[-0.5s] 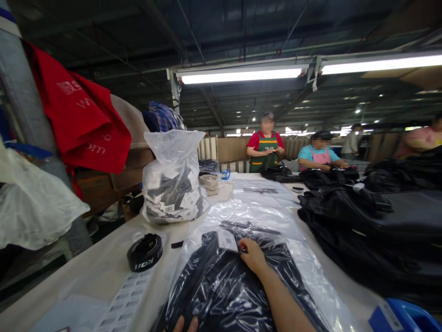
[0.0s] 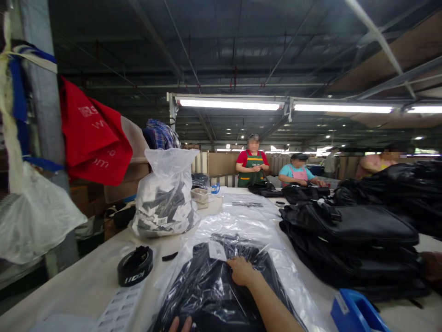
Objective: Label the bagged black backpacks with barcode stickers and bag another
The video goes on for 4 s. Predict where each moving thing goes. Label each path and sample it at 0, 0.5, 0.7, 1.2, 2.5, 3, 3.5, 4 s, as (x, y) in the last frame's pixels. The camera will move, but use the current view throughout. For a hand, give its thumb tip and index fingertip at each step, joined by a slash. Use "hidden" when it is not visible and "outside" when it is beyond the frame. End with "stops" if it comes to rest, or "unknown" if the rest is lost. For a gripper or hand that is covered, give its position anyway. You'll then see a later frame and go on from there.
black backpack in clear plastic bag: (221, 290) (225, 320) outside outside outside outside outside outside
right hand: (229, 273)/(229, 266) outside/(238, 324) outside/(244, 329) outside unknown

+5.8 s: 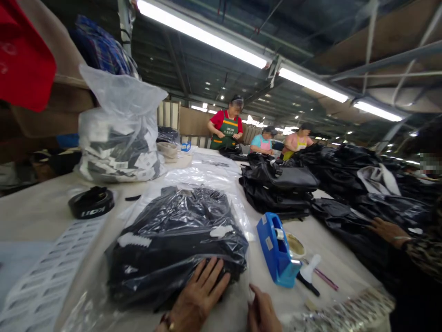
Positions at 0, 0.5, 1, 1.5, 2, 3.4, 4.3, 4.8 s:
black backpack in clear plastic bag: (181, 244) (185, 239) (189, 238) (186, 239) (184, 241) (192, 240) (194, 240) (196, 230)
left hand: (218, 292)/(231, 276) (181, 290)/(183, 267) (163, 289)/(169, 267) (166, 306)/(181, 291) (167, 310)/(182, 297) (173, 279)/(186, 274) (193, 288)/(207, 275) (201, 254)/(205, 253)
right hand: (256, 302)/(249, 287) (251, 296)/(253, 288) (251, 305)/(255, 297) (260, 305)/(263, 295) (257, 298)/(261, 289) (279, 330)/(272, 316) (274, 316)/(275, 305) (269, 285)/(274, 279)

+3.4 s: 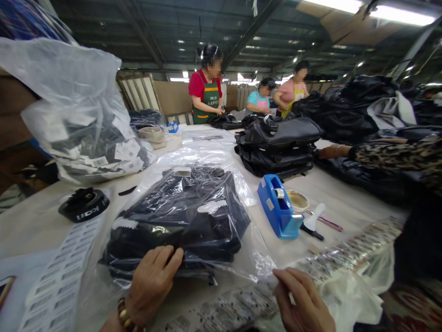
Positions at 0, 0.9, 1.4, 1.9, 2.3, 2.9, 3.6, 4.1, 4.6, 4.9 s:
black backpack in clear plastic bag: (181, 221) (188, 219) (187, 210) (188, 203) (188, 211) (190, 218) (193, 220) (192, 221) (184, 229) (187, 226)
left hand: (168, 260)/(183, 253) (192, 263)/(205, 249) (191, 233)/(197, 231) (186, 217)/(194, 218) (193, 228)/(196, 229) (191, 270)/(204, 254) (147, 314)/(156, 293) (152, 297)/(157, 300) (146, 324)/(147, 318) (167, 283)/(167, 245)
right hand: (280, 283)/(273, 272) (278, 269)/(279, 258) (269, 245)/(276, 237) (228, 223)/(230, 228) (232, 274)/(236, 274) (227, 312)/(229, 322) (213, 295)/(201, 282) (215, 290)/(202, 287) unknown

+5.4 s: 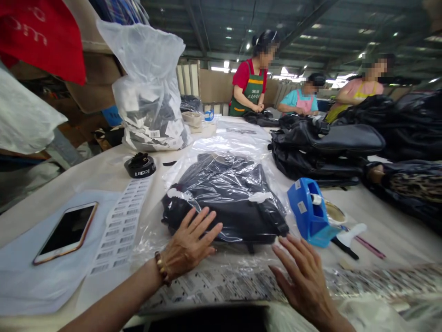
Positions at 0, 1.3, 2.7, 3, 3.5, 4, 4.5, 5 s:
strip of clear tape: hidden hidden hidden hidden hidden (332, 237) (318, 262) (249, 235)
left hand: (214, 245)/(222, 227) (245, 251)/(247, 254) (247, 237)/(246, 246) (247, 237)/(246, 246) (246, 236)/(246, 245) (245, 236)/(248, 244) (245, 236)/(244, 246) (244, 238)/(243, 244)
right hand: (275, 264)/(271, 248) (267, 247)/(264, 249) (295, 235)/(299, 240) (333, 238)/(332, 232) (331, 209)/(326, 219) (340, 245)/(331, 246) (325, 265)/(323, 264) (262, 241)/(259, 249)

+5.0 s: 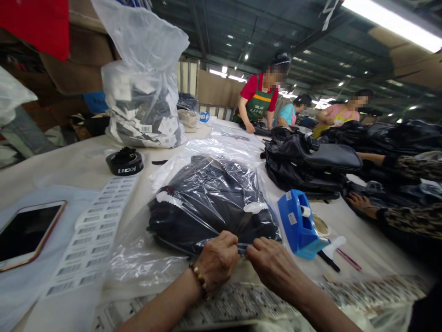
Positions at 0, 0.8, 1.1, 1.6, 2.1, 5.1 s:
black backpack in clear plastic bag: (211, 207) (209, 207) (212, 208) (219, 212) (220, 210) (223, 206)
strip of clear tape: (243, 247) (246, 235) hidden hidden hidden hidden
left hand: (238, 251)/(236, 257) (234, 250)/(235, 257) (236, 252)/(235, 256) (208, 260)/(208, 259) (139, 252)/(148, 258) (167, 240)/(162, 243)
right hand: (256, 254)/(253, 263) (252, 242)/(256, 234) (253, 248)/(249, 249) (238, 260)/(241, 252) unknown

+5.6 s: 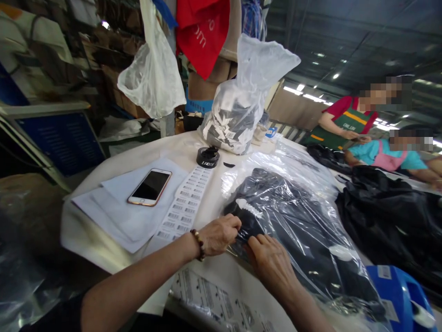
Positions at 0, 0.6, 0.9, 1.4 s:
right hand: (249, 245)/(250, 253) (252, 239)/(259, 241) (261, 237)/(264, 240) (263, 236)/(263, 239)

